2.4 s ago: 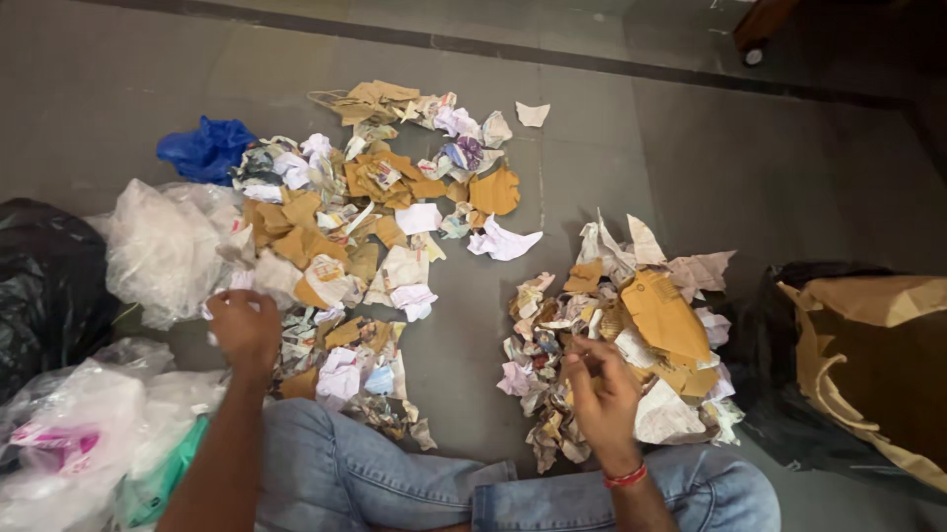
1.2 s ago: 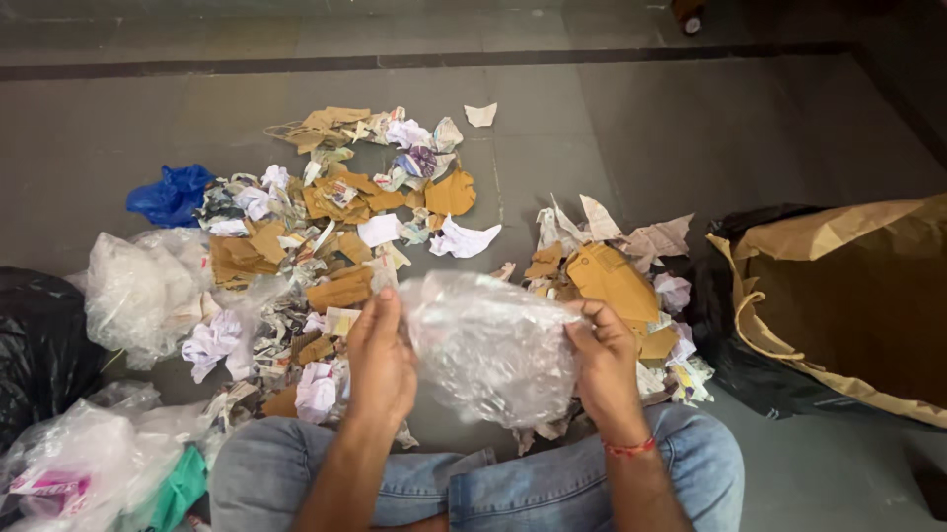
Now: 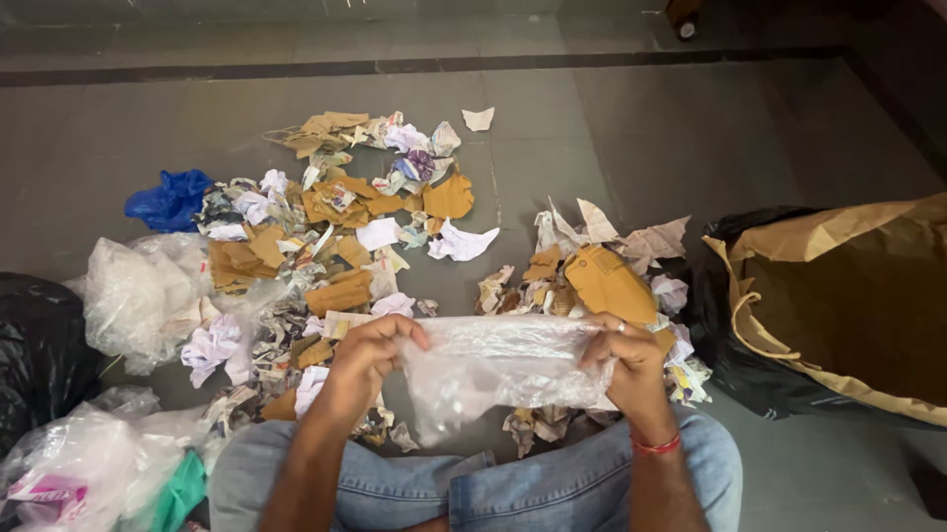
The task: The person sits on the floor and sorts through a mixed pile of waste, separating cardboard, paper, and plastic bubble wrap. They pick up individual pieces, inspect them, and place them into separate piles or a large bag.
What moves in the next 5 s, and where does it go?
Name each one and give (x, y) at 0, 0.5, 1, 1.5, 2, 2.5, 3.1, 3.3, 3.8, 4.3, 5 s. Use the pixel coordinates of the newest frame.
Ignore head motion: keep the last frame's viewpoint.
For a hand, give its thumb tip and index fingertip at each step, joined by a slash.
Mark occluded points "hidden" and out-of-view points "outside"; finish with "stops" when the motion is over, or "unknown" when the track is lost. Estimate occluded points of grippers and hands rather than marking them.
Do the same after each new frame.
small clear plastic bag: (503, 366) (492, 358) (460, 301) (496, 368) (519, 391) (506, 319) (503, 379) (509, 376) (500, 341) (513, 370) (509, 353)
left hand: (399, 348)/(418, 343) (410, 337)/(428, 298) (465, 327)/(466, 307) (472, 361)/(483, 347) (499, 384)/(496, 359) (489, 366)/(465, 328) (456, 375)/(484, 375) (478, 378)/(489, 373) (495, 368)/(486, 335) (482, 364)/(494, 353) (497, 362)/(496, 346)
right hand: (581, 350)/(587, 365) (549, 361)/(544, 340) (468, 425)/(464, 398) (513, 361)/(506, 334) (536, 347)/(534, 320) (511, 341)/(514, 305) (526, 362)/(530, 365) (530, 366)/(532, 373) (504, 352)/(500, 323) (543, 364)/(524, 358) (524, 355)/(522, 339)

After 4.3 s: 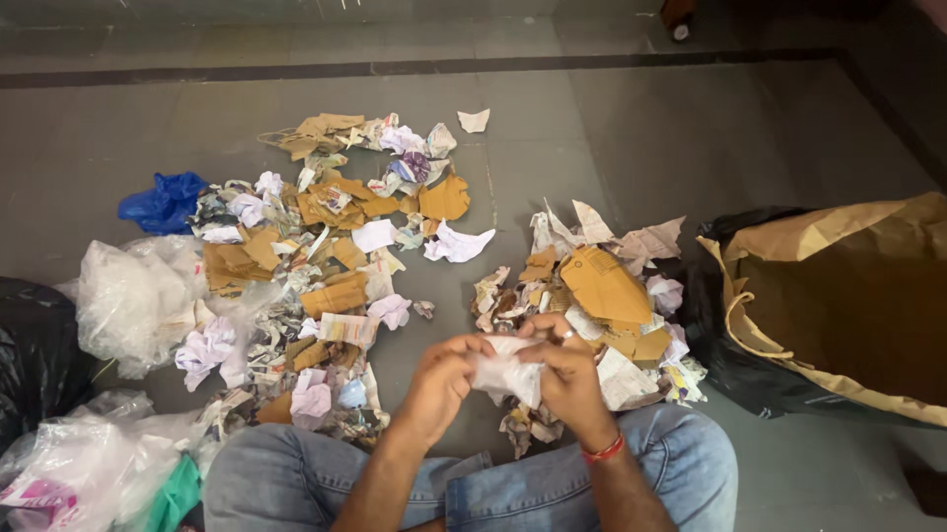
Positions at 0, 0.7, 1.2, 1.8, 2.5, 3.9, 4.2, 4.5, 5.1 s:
small clear plastic bag: (507, 369) (503, 352) (495, 350) (504, 351) (503, 334) (459, 324) (177, 387) (57, 484) (48, 503)
left hand: (477, 364)/(488, 353) (491, 362)/(491, 346) (487, 342)/(500, 332) (488, 347)/(493, 335) (485, 344)/(487, 331) (438, 331)/(440, 313) (172, 403)/(165, 412) (95, 510)/(66, 500) (188, 345)/(166, 344)
right hand: (537, 363)/(518, 358) (518, 355)/(516, 339) (518, 362)/(504, 334) (516, 355)/(509, 343) (525, 358)/(526, 320) (571, 330)/(583, 304) (565, 328)/(571, 305) (556, 327)/(561, 304) (546, 325)/(547, 303)

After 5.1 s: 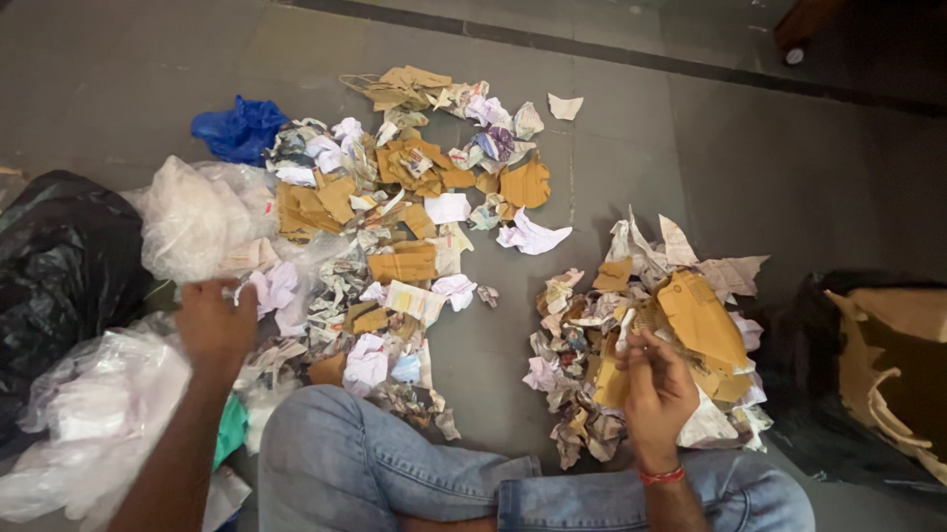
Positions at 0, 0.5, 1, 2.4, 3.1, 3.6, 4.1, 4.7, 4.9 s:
large bubble wrap sheet: (204, 219) (202, 222) (168, 148) (586, 341) (628, 357) (704, 406) (665, 397) (692, 389) (751, 405)
left hand: (247, 290)/(224, 285) (209, 258)/(148, 240) (133, 155)/(132, 144) (452, 262)/(478, 240) (350, 318)/(403, 258) (473, 396)/(471, 344) (366, 335)/(386, 310) (504, 333)/(527, 327) (691, 448)/(598, 360)
right hand: (639, 355)/(645, 333) (619, 352)/(623, 335) (626, 353)/(630, 334) (757, 347)/(690, 305) (803, 366)/(747, 319) (798, 365)/(750, 317) (825, 372)/(785, 323) (768, 358)/(743, 312) (717, 370)/(697, 326)

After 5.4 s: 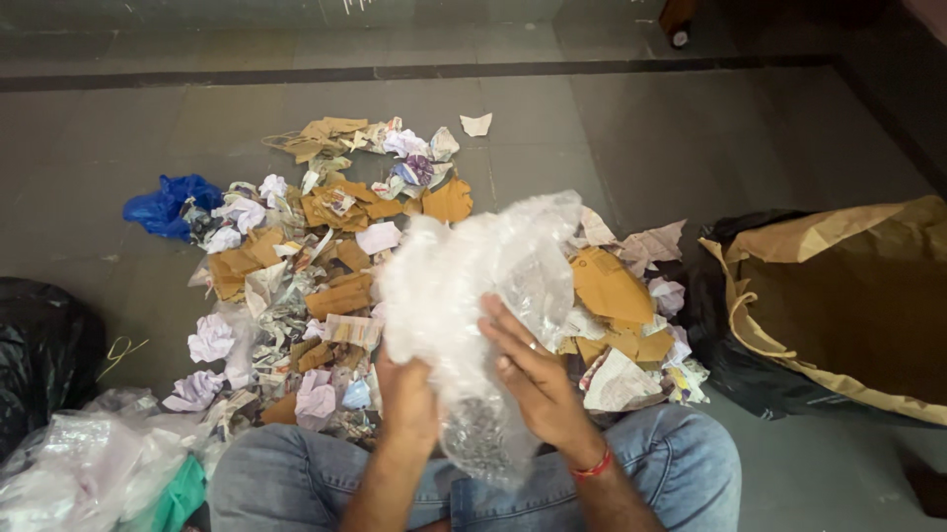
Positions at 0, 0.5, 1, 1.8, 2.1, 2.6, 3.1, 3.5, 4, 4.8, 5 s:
large bubble wrap sheet: (473, 318) (446, 342) (477, 340) (449, 401) (448, 401) (491, 339) (500, 429) (530, 337) (459, 334) (485, 360) (501, 353)
left hand: (438, 346)/(424, 298) (406, 361)/(420, 310) (383, 365)/(359, 309) (347, 388)/(357, 373) (410, 360)/(442, 325) (475, 404)/(458, 344) (476, 378)/(479, 332) (387, 389)/(467, 334) (399, 368)/(446, 324) (455, 370)/(459, 329) (476, 373)/(474, 331)
right hand: (502, 366)/(485, 328) (551, 344)/(544, 304) (577, 340)/(582, 302) (579, 427)/(579, 286) (490, 420)/(496, 308) (532, 375)/(535, 334) (541, 406)/(534, 382) (567, 333)/(558, 305) (526, 389)/(485, 355) (522, 363)/(517, 319) (536, 353)/(531, 320)

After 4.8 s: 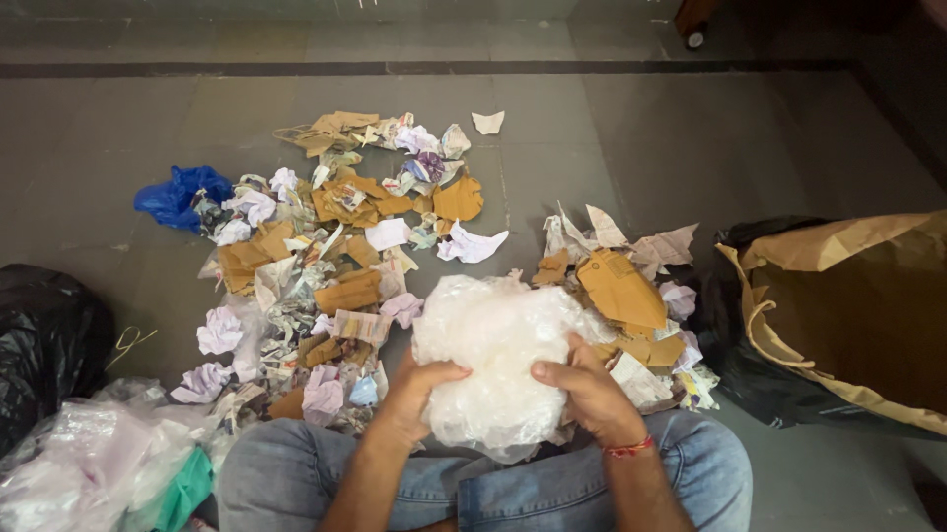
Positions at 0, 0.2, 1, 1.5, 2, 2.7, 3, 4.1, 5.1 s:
large bubble wrap sheet: (499, 362) (515, 355) (554, 294) (488, 288) (45, 387) (79, 484) (51, 491) (59, 505) (59, 505)
heap of paper and cardboard scraps: (339, 273) (339, 273) (339, 273) (339, 273) (339, 273) (339, 273) (339, 273) (359, 266) (370, 271)
left hand: (464, 369)/(469, 328) (486, 373)/(484, 330) (498, 335)/(487, 294) (458, 328)/(438, 295) (231, 393)/(203, 371) (92, 529)/(38, 514) (145, 452)/(100, 441) (407, 340)/(391, 314) (363, 336)/(363, 362)
right hand: (533, 364)/(528, 319) (547, 354)/(542, 321) (623, 306)/(590, 290) (613, 302)/(584, 288) (593, 312)/(575, 297) (570, 314)/(555, 300) (565, 314)/(553, 300) (460, 373)/(455, 350) (392, 433)/(371, 409)

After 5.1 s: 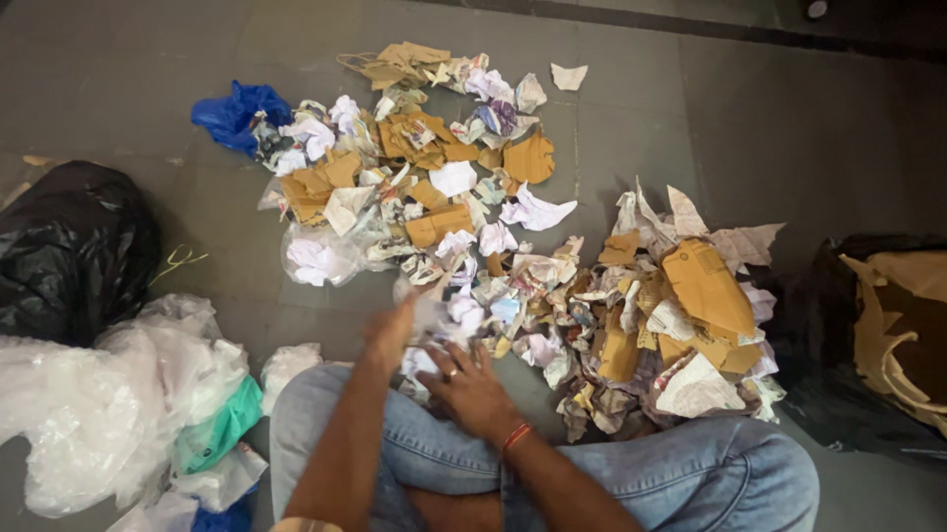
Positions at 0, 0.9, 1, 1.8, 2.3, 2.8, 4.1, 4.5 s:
blue plastic bag: (238, 115) (238, 115) (238, 115) (321, 152) (309, 158) stops
brown paper bag with string handles: (401, 65) (401, 65) (401, 65) (378, 86) (410, 162) (408, 150) stops
torn whitish paper scrap: (568, 75) (568, 75) (568, 75) (568, 75) (529, 28) hidden hidden hidden
heap of paper and cardboard scraps: (429, 229) (417, 201) (417, 201) (429, 200) (460, 222) (451, 248) (464, 269) (454, 264)
left hand: (414, 294)/(407, 319) (263, 87)/(202, 53) (258, 65)/(200, 29) (348, 121)/(310, 76) (410, 190)/(412, 154) (380, 159)/(388, 135) (486, 368)/(484, 317) (530, 352)/(519, 301)
right hand: (439, 397)/(420, 370) (526, 131)/(547, 100) (514, 98)/(526, 62) (424, 125)/(390, 104) (504, 35)/(516, 27) (485, 158)/(491, 146) (494, 268)/(529, 246) (524, 258)/(537, 230)

